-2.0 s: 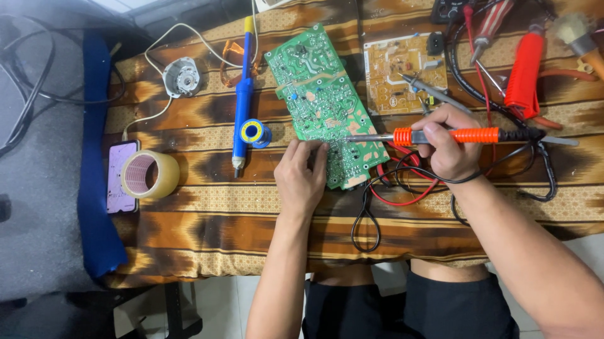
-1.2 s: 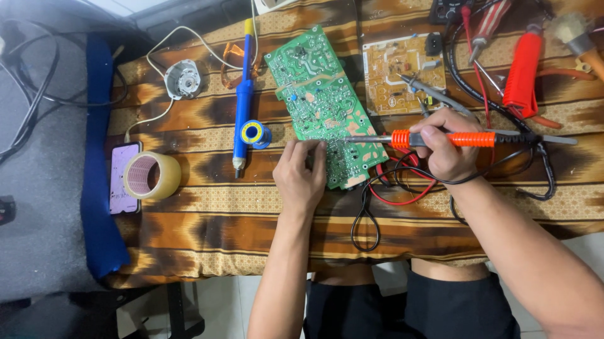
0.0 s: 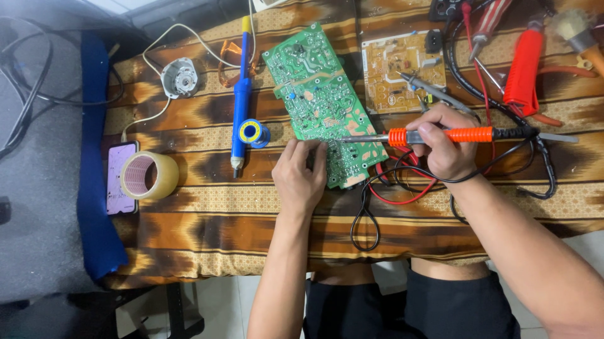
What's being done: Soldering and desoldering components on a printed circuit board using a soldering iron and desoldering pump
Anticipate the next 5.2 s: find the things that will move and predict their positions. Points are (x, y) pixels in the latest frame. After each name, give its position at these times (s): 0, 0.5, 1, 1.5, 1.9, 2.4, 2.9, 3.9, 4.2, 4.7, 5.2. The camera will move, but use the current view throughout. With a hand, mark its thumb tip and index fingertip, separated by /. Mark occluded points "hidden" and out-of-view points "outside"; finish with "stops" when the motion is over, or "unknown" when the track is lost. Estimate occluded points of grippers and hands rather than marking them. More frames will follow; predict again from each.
orange soldering iron: (434, 137) (436, 134) (434, 133) (436, 131) (433, 133) (440, 128) (450, 119) (473, 81) outside (430, 115) (406, 169)
blue and yellow desoldering pump: (242, 94) (242, 94) (242, 94) (242, 94) (242, 94) (242, 94) (242, 94) (209, 115) (184, 113) (331, 225) (373, 230)
short piece of solder wire: (325, 141) (325, 140) (326, 140) (325, 140) (326, 141) (325, 141) (285, 161) (286, 177) stops
left hand: (324, 144)/(321, 145) (322, 142)/(319, 144) (327, 143)/(322, 144) (322, 142)/(319, 144) (325, 144)/(322, 145) (322, 143)/(319, 144) (293, 168)/(285, 175) (218, 122)/(208, 126) (194, 114)/(188, 122) (333, 234)/(324, 209) (391, 231)/(375, 214)
right hand: (421, 125)/(409, 129) (423, 122)/(412, 126) (421, 123)/(410, 126) (423, 121)/(411, 124) (418, 122)/(407, 126) (429, 115)/(415, 119) (449, 108)/(435, 113) (462, 73)/(462, 50) outside (435, 113)/(389, 95) (418, 184)/(375, 161)

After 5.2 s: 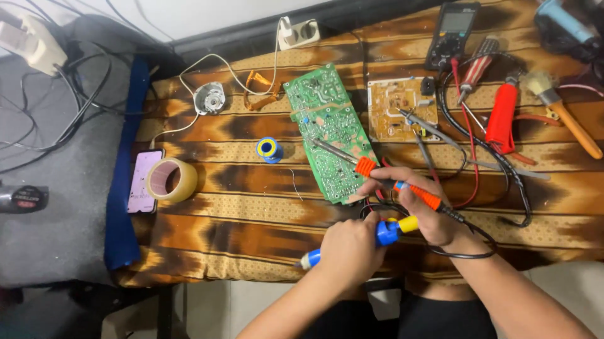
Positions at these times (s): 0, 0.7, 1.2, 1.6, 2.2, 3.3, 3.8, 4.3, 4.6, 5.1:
orange soldering iron: (396, 184) (427, 132) (422, 138) stops
blue and yellow desoldering pump: (368, 237) (247, 129) (251, 134) (252, 134) (253, 133) (255, 135) (255, 135) (257, 135) stops
left hand: (384, 243)/(371, 228) (227, 149)/(250, 117) (235, 152)/(257, 119) (236, 152)/(258, 119) (237, 153)/(258, 119) (237, 155)/(257, 120) (234, 154)/(253, 119) (233, 155)/(259, 120) (231, 157)/(265, 125) (238, 155)/(259, 127)
right hand: (404, 194)/(372, 177) (424, 128)/(411, 134) (418, 131)/(406, 137) (418, 131)/(406, 137) (417, 134)/(405, 139) (418, 130)/(405, 137) stops

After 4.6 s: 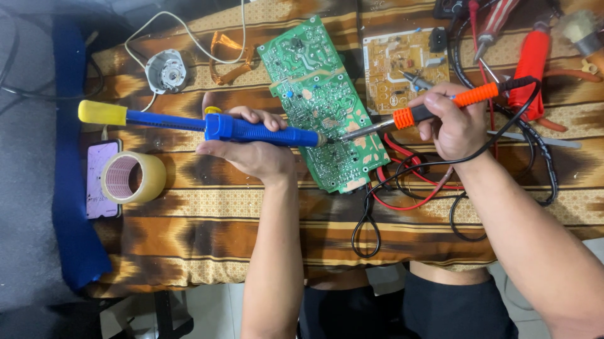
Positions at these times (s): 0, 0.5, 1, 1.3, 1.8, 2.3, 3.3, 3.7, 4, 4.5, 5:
orange soldering iron: (435, 107) (435, 109) (465, 97) (467, 128) (395, 194) (458, 145) (443, 147) (444, 147) (443, 147) (456, 147) (441, 175)
blue and yellow desoldering pump: (221, 128) (225, 130) (199, 130) (340, 237) (357, 253) (205, 114) (218, 120) (220, 121) (231, 122) (182, 133) (349, 243)
left hand: (191, 156)/(233, 107) (203, 150)/(227, 108) (237, 142)/(217, 119) (336, 252)/(336, 225) (364, 236)/(364, 220) (183, 126)/(232, 87) (196, 146)/(215, 91) (199, 150)/(216, 94) (212, 144)/(230, 96) (168, 157)/(194, 108) (346, 246)/(348, 229)
right hand: (428, 97)/(416, 101) (427, 96)/(415, 102) (470, 84)/(442, 83) (481, 121)/(433, 107) (399, 197)/(367, 179) (462, 137)/(433, 127) (443, 139)/(419, 130) (443, 139)/(420, 131) (442, 138)/(419, 131) (463, 140)/(435, 136) (455, 183)/(408, 162)

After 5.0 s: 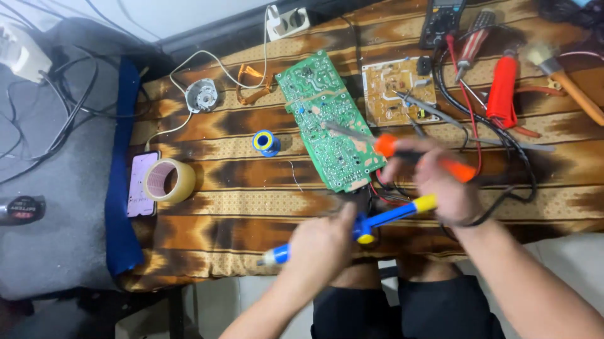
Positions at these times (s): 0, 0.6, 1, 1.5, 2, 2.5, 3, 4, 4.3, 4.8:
orange soldering iron: (417, 157) (442, 153) (428, 158) (426, 158) (428, 158) (428, 157) (426, 157) (440, 153) (462, 133) (406, 181)
blue and yellow desoldering pump: (351, 229) (307, 173) (235, 118) (242, 117) (246, 116) (246, 117) (247, 116) (226, 122) (354, 200) (372, 228)
left hand: (349, 232)/(350, 216) (311, 183)/(318, 175) (219, 132)/(235, 95) (231, 135)/(251, 100) (234, 135)/(253, 99) (235, 135)/(253, 101) (235, 135)/(253, 101) (222, 137)/(239, 107) (344, 212)/(351, 179) (383, 228)/(386, 179)
right hand: (427, 162)/(393, 150) (443, 150)/(423, 130) (426, 152)/(407, 142) (425, 154)/(407, 148) (426, 154)/(408, 149) (427, 153)/(409, 147) (425, 153)/(408, 147) (442, 152)/(421, 143) (475, 134)/(444, 119) (416, 179)/(385, 167)

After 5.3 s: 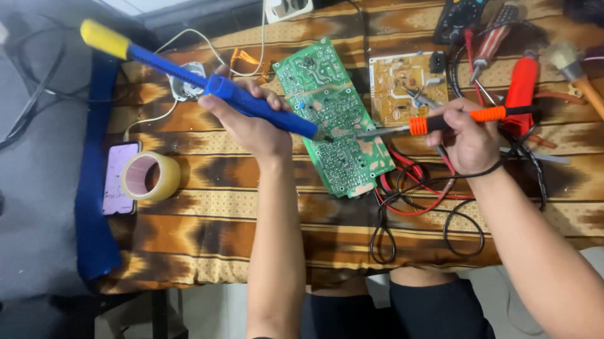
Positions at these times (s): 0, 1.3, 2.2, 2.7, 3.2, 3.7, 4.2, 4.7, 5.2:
orange soldering iron: (449, 121) (440, 123) (441, 125) (472, 115) (416, 182) (449, 173) (442, 166) (441, 166) (435, 203)
blue and yellow desoldering pump: (218, 88) (243, 100) (247, 102) (352, 186) (375, 240) (307, 164) stops
left hand: (205, 103)/(231, 71) (233, 117)/(252, 84) (242, 116)/(261, 92) (344, 206)/(342, 177) (388, 241)/(391, 211) (323, 173)/(306, 163) stops
right hand: (447, 115)/(432, 116) (437, 115)/(423, 121) (439, 116)/(425, 121) (487, 114)/(454, 102) (424, 186)/(392, 165) (444, 167)/(425, 158) (438, 159)/(418, 155) (430, 166)/(415, 157) (418, 203)/(409, 191)

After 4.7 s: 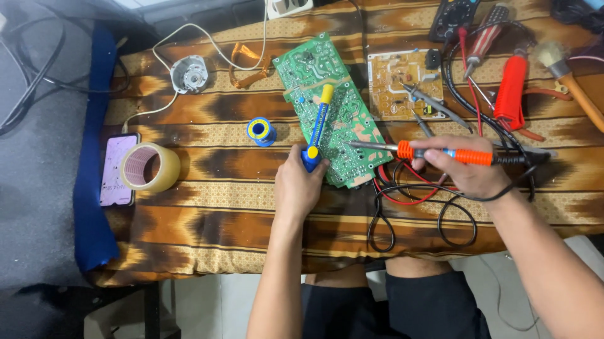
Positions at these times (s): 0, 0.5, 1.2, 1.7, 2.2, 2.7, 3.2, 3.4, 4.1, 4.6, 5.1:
orange soldering iron: (437, 153) (431, 187) (425, 179) (415, 187) (422, 187) (417, 190) (419, 184) (421, 183) (416, 182) (441, 181) (439, 156)
right hand: (426, 153)/(412, 145) (416, 187)/(407, 176) (412, 177)/(401, 168) (400, 178)/(391, 172) (410, 183)/(400, 177) (411, 186)/(399, 175) (406, 179)/(396, 174) (406, 179)/(396, 174) (402, 177)/(391, 171) (432, 176)/(418, 163) (436, 150)/(417, 145)

